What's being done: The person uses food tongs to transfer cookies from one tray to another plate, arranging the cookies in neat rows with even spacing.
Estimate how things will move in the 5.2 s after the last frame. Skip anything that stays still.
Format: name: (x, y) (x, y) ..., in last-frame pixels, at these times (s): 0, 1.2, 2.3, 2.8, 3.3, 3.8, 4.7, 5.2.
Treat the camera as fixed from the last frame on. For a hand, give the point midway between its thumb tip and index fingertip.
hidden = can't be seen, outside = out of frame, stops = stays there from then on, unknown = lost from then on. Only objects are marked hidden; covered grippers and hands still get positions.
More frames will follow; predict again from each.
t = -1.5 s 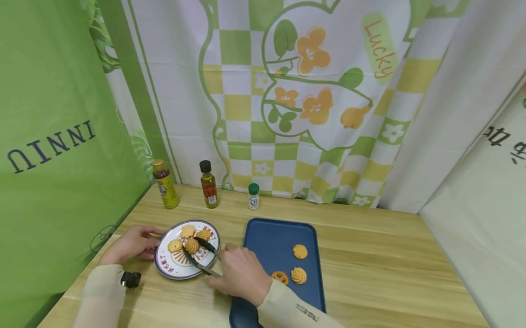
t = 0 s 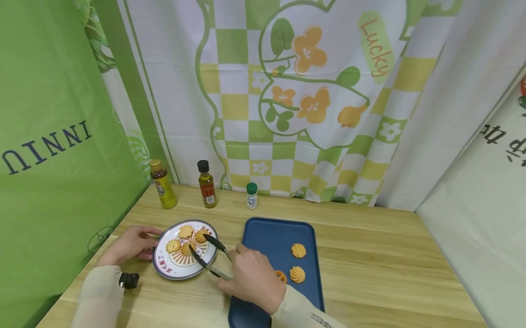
black-tipped metal tongs: (218, 262) (281, 271) (316, 271) (317, 271) (320, 270) (318, 271) (321, 272) (329, 278)
round scalloped cookie: (298, 251) (298, 251) (298, 251) (300, 249) (305, 248) (303, 252) (308, 257) (310, 260)
right hand: (230, 270) (288, 277) (323, 278) (325, 277) (325, 274) (325, 275) (326, 277) (333, 279)

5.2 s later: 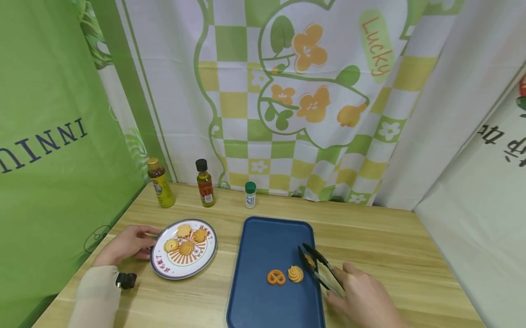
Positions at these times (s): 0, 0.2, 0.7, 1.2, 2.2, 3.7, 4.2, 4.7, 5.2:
black-tipped metal tongs: (328, 278) (330, 279) (331, 279) (318, 271) (247, 258) (222, 263) (223, 262) (242, 263) (269, 280)
round scalloped cookie: (309, 260) (309, 261) (310, 255) (297, 247) (226, 240) (199, 248) stops
right hand: (331, 279) (334, 285) (335, 285) (320, 275) (253, 263) (231, 269) (232, 267) (250, 267) (273, 284)

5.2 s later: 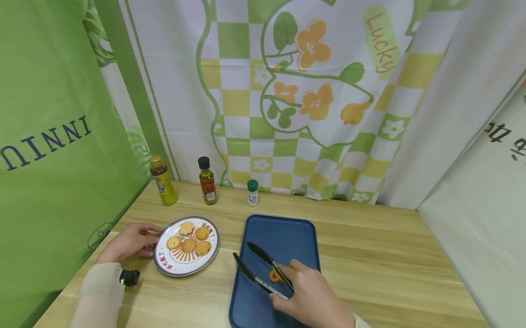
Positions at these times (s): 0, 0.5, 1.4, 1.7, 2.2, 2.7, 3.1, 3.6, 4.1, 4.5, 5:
black-tipped metal tongs: (271, 278) (294, 296) (304, 307) (305, 307) (289, 294) (256, 280) (228, 277) (205, 272) (198, 273) (199, 275) (214, 274)
pretzel-shaped cookie: (276, 275) (276, 275) (277, 277) (277, 276) (262, 265) (229, 256) (201, 254) (181, 253) (173, 258) stops
right hand: (275, 282) (298, 296) (311, 312) (311, 311) (296, 299) (263, 285) (237, 280) (218, 278) (212, 281) (213, 282) (225, 282)

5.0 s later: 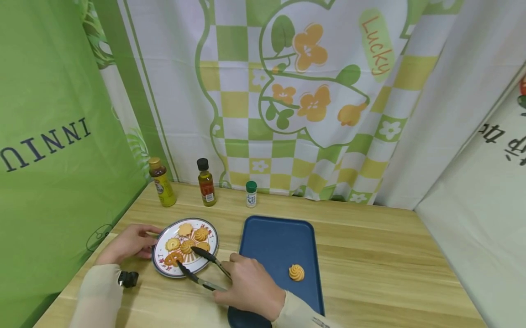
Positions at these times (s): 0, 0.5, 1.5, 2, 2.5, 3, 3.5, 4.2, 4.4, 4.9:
black-tipped metal tongs: (213, 274) (241, 271) (304, 284) (319, 298) (321, 305) (320, 305) (314, 299) (282, 285) (267, 280) (229, 277)
swirl butter cookie: (296, 272) (296, 272) (296, 272) (296, 272) (296, 272) (295, 272) (289, 267) (257, 258) (243, 255) (203, 258)
right hand: (224, 282) (248, 277) (311, 289) (326, 303) (330, 313) (329, 312) (321, 305) (289, 292) (275, 286) (239, 282)

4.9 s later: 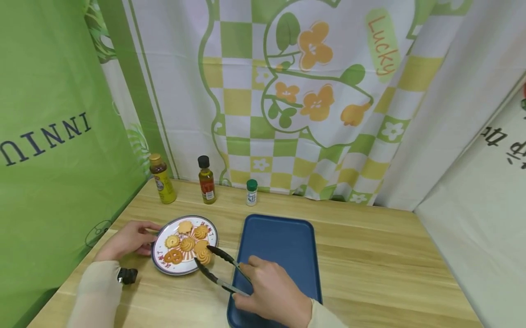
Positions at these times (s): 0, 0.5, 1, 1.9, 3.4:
black-tipped metal tongs: (229, 275) (215, 273) (217, 270) (276, 256) (367, 273)
swirl butter cookie: (203, 256) (190, 257) stops
right hand: (240, 281) (227, 278) (229, 277) (282, 260) (368, 277)

